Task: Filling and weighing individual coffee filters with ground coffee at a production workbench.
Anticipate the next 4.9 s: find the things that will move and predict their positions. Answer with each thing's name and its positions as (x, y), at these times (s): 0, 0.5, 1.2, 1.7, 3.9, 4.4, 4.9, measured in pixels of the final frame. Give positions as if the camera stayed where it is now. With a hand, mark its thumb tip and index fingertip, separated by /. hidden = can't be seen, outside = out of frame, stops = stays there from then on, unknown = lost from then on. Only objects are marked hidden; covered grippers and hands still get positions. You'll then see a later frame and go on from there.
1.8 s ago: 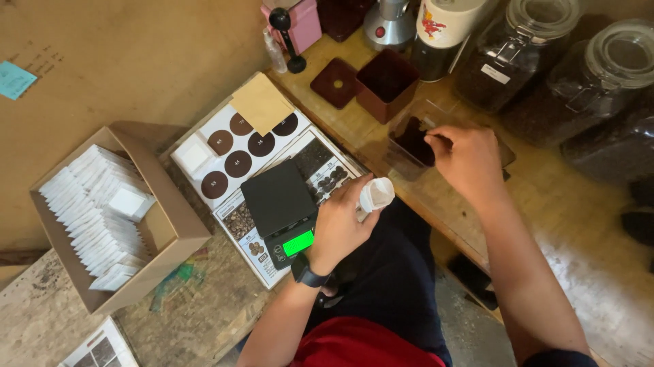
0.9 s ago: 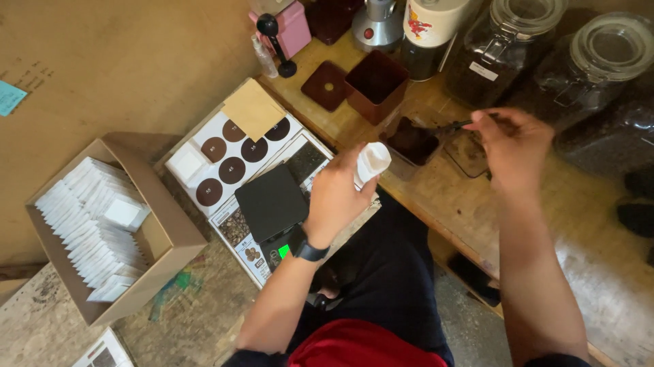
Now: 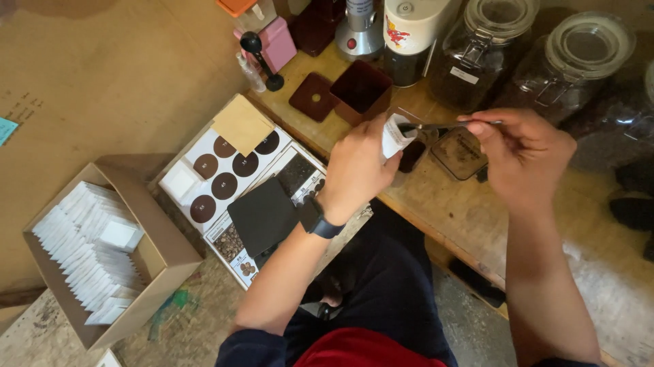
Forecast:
white paper coffee filter bag: (396, 136) (358, 157) (357, 157) (373, 144) (262, 218) stops
metal spoon: (445, 125) (409, 136) (425, 137) (445, 129) (439, 135) (439, 139) (429, 142)
left hand: (397, 154)/(387, 121) (369, 172)/(348, 141) (366, 170)/(347, 144) (376, 158)/(361, 122) (247, 231)/(255, 202) (256, 241)/(243, 197) (248, 238)/(248, 204)
right hand: (473, 120)/(476, 118) (417, 139)/(424, 137) (439, 131)/(447, 130) (481, 117)/(484, 122) (458, 129)/(461, 127) (461, 131)/(452, 134) (446, 139)/(442, 136)

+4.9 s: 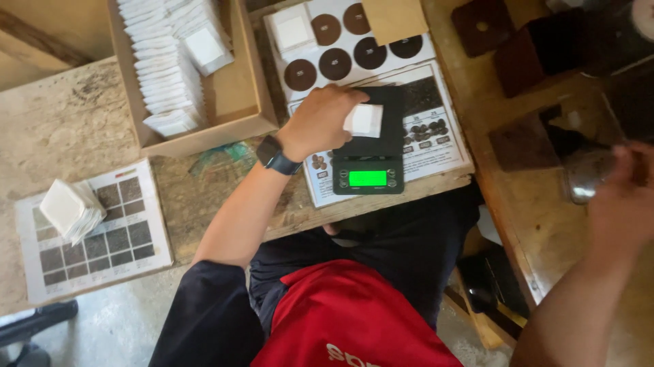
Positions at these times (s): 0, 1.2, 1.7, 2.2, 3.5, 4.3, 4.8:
white paper coffee filter bag: (365, 120) (563, 112) (609, 120) (505, 102) (365, 121) (441, 107) (583, 118)
metal spoon: (593, 146) (650, 140) outside outside (594, 144) (644, 144) outside
left hand: (344, 133)/(365, 98) (540, 131)/(566, 86) (584, 138)/(615, 96) (492, 125)/(505, 86) (360, 137)/(367, 91) (438, 125)/(448, 91) (569, 137)/(596, 98)
right hand: (616, 153)/(617, 148) outside outside outside (639, 159)/(631, 157) outside outside

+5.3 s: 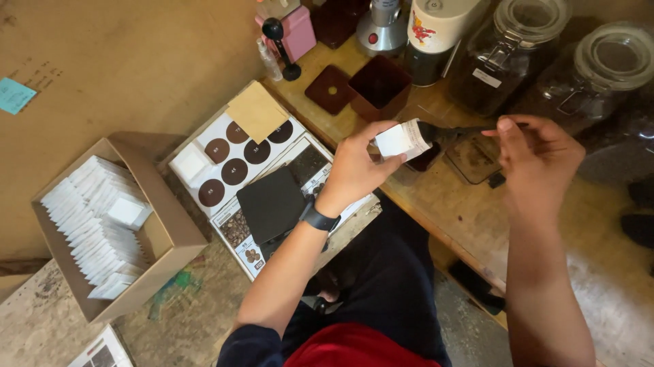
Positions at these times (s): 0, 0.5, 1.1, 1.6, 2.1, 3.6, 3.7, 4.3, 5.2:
white paper coffee filter bag: (403, 141) (369, 149) (272, 209) (265, 214) (263, 216) (349, 164) (348, 165) (363, 157) (405, 144)
metal spoon: (460, 131) (466, 125) (447, 138) (449, 137) (451, 135) (432, 142) (423, 152) (453, 135) (466, 132)
left hand: (401, 157)/(398, 125) (369, 167)/(363, 137) (273, 220)/(268, 196) (269, 226)/(254, 194) (267, 225)/(253, 195) (351, 178)/(341, 145) (350, 178)/(340, 144) (363, 171)/(356, 137) (405, 160)/(396, 125)
right hand: (502, 117)/(502, 121) (511, 120)/(511, 124) (475, 137)/(475, 133) unknown

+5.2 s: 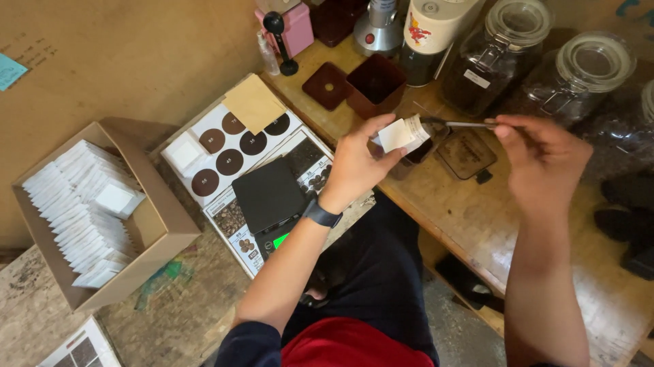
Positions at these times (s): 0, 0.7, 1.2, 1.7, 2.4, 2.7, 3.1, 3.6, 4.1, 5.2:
white paper coffee filter bag: (403, 135) (290, 181) (262, 200) (251, 206) (249, 205) (260, 200) (263, 197) (267, 191) (259, 192) (258, 212)
metal spoon: (460, 124) (458, 132) (449, 130) (448, 131) (448, 132) (432, 141) stops
left hand: (402, 150)/(394, 116) (295, 193)/(285, 167) (266, 215)/(256, 185) (237, 198)/(238, 191) (247, 204)/(239, 193) (265, 213)/(255, 188) (258, 208)/(253, 183) (271, 208)/(259, 184) (260, 205)/(255, 194) (247, 213)/(242, 210)
right hand: (501, 121)/(501, 119) (494, 130)/(496, 129) (478, 132)/(473, 131) unknown

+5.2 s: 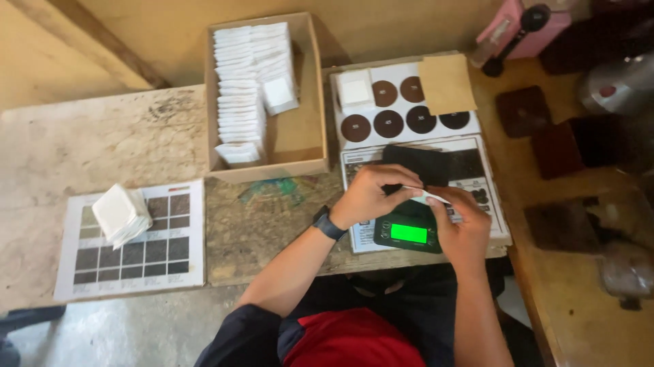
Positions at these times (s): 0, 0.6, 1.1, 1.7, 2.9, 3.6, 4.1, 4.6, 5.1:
white paper coffee filter bag: (424, 197) (303, 110) (285, 100) (285, 99) (276, 99) stops
left hand: (421, 193)/(422, 189) (297, 120)/(303, 106) (271, 105)/(284, 85) (268, 90)/(285, 77) (349, 76)/(351, 86) (354, 98)/(354, 98) (357, 101)/(355, 96) (357, 98)/(354, 94) (357, 93)/(355, 93)
right hand: (426, 197)/(429, 192) (466, 198)/(470, 192) (467, 201)/(469, 194) stops

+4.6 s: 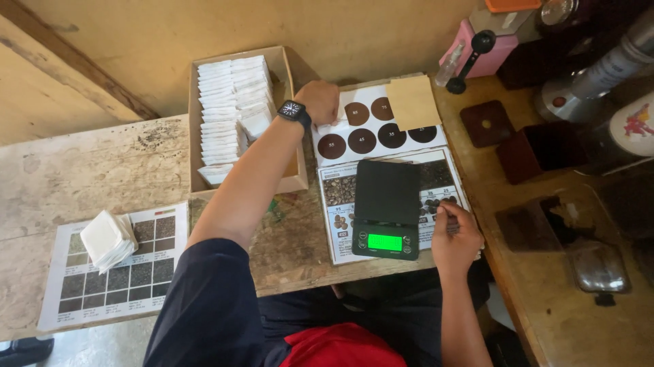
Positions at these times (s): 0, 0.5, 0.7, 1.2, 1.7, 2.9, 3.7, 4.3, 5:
metal spoon: (588, 236) (588, 236) (588, 236) (588, 236) (588, 236) (588, 236) (587, 231) (581, 219) (595, 235)
white paper coffee filter bag: hidden hidden hidden hidden (445, 199) (495, 249) (503, 242) (517, 252) (524, 259)
left hand: (334, 118)/(330, 115) (333, 114)/(332, 114) (332, 114)/(332, 115) (339, 111)/(335, 109) (442, 199)/(443, 199) (491, 252)/(515, 235) (502, 253)/(515, 232) (517, 261)/(526, 241) (523, 270)/(531, 246)
right hand: (441, 209)/(442, 205) (442, 208)/(442, 203) (442, 209)/(442, 204) (443, 210)/(444, 205) (456, 214)/(456, 202) (536, 256)/(536, 264) (601, 236)/(621, 241) (589, 224)/(598, 226) (618, 228)/(626, 237)

